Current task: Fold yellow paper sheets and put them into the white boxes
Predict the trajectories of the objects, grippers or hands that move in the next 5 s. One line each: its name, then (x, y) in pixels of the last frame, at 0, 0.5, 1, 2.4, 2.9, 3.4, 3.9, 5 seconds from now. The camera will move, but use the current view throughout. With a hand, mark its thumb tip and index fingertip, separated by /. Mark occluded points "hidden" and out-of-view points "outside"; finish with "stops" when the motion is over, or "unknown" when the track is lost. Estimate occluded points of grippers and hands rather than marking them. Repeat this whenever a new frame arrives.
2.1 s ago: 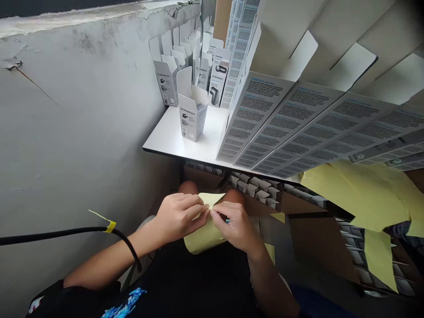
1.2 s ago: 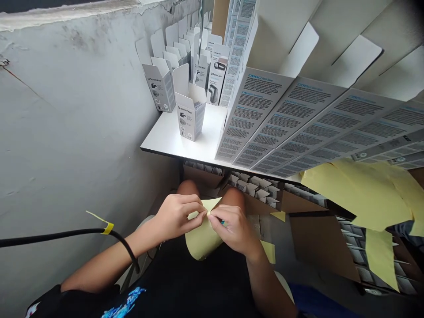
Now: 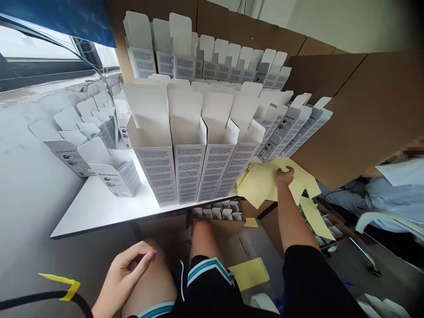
small white printed box: (118, 175) (118, 175) (118, 175) hidden (115, 258) (137, 236) (125, 236) (124, 255)
left hand: (154, 253)/(152, 262) (155, 242)/(154, 255) (150, 248)/(153, 253) unknown

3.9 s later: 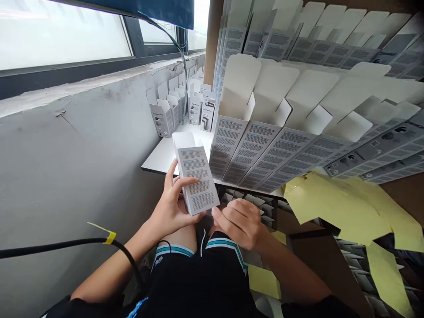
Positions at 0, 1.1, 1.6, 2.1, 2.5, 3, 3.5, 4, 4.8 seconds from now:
small white printed box: (197, 177) (206, 185) (220, 187) (210, 180) (182, 176) (170, 188) (305, 250) (339, 175) (303, 174)
left hand: (202, 211)/(197, 183) (207, 223)/(206, 189) unknown
right hand: (215, 215)/(212, 211) (220, 234)/(215, 229) (223, 232)/(221, 220) (224, 216)/(218, 214) (205, 208)/(199, 206) (190, 234)/(200, 200) (285, 287)/(276, 229) (315, 194)/(321, 174) (286, 188)/(286, 173)

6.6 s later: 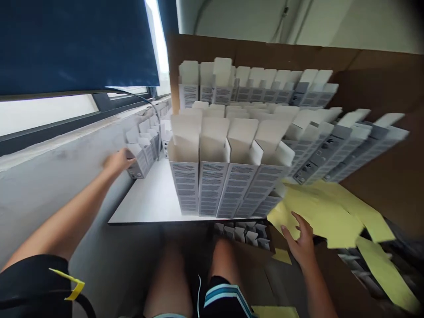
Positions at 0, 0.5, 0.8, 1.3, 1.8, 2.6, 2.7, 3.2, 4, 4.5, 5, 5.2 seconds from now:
yellow paper sheet: (298, 210) (309, 212) (317, 216) (296, 292) (252, 263) (213, 256) (213, 264) (195, 294) (165, 317) (171, 289) (166, 303) (170, 312)
small white printed box: (136, 162) (148, 173) (155, 181) stops
right hand: (283, 225)/(291, 212) (284, 231)/(286, 214) (308, 242)/(297, 230) outside (289, 307)/(281, 264) (231, 252)/(233, 243) (240, 253)/(245, 243) (297, 273)/(314, 261) (187, 295)/(196, 291) (186, 276)/(191, 279) (185, 277)/(195, 292) (187, 280)/(202, 294)

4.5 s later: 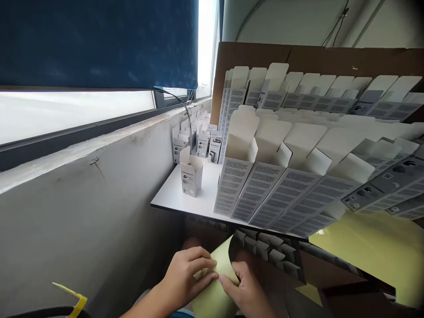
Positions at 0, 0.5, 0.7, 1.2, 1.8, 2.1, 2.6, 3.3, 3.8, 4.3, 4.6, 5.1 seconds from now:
yellow paper sheet: (219, 278) (219, 290) (225, 299) (235, 272) (243, 279) (242, 288) (277, 277) (351, 237) (362, 248) stops
small white printed box: (191, 176) (191, 176) (191, 176) (191, 176) (191, 176) (191, 176) (191, 176) (191, 176) (191, 176) (191, 176) (190, 174) (189, 215)
left hand: (215, 275)/(216, 267) (215, 271)/(222, 271) (218, 274)/(225, 274) (227, 278)/(230, 268) (235, 282)/(234, 276) (233, 280)/(232, 283) (218, 256)/(219, 262) (226, 251)/(224, 258) (232, 250)/(232, 256) (207, 217)/(196, 201) (196, 189)/(178, 172) (198, 255)/(188, 217)
right hand: (220, 272)/(222, 277) (222, 273)/(231, 291) (225, 276)/(239, 295) (236, 282)/(246, 300) (236, 281)/(242, 301) (237, 285)/(245, 307) (303, 312)/(298, 312) (380, 228)/(384, 233) (322, 253)/(313, 243) (248, 257)/(245, 262) (244, 266)/(241, 270) (224, 262)/(220, 264)

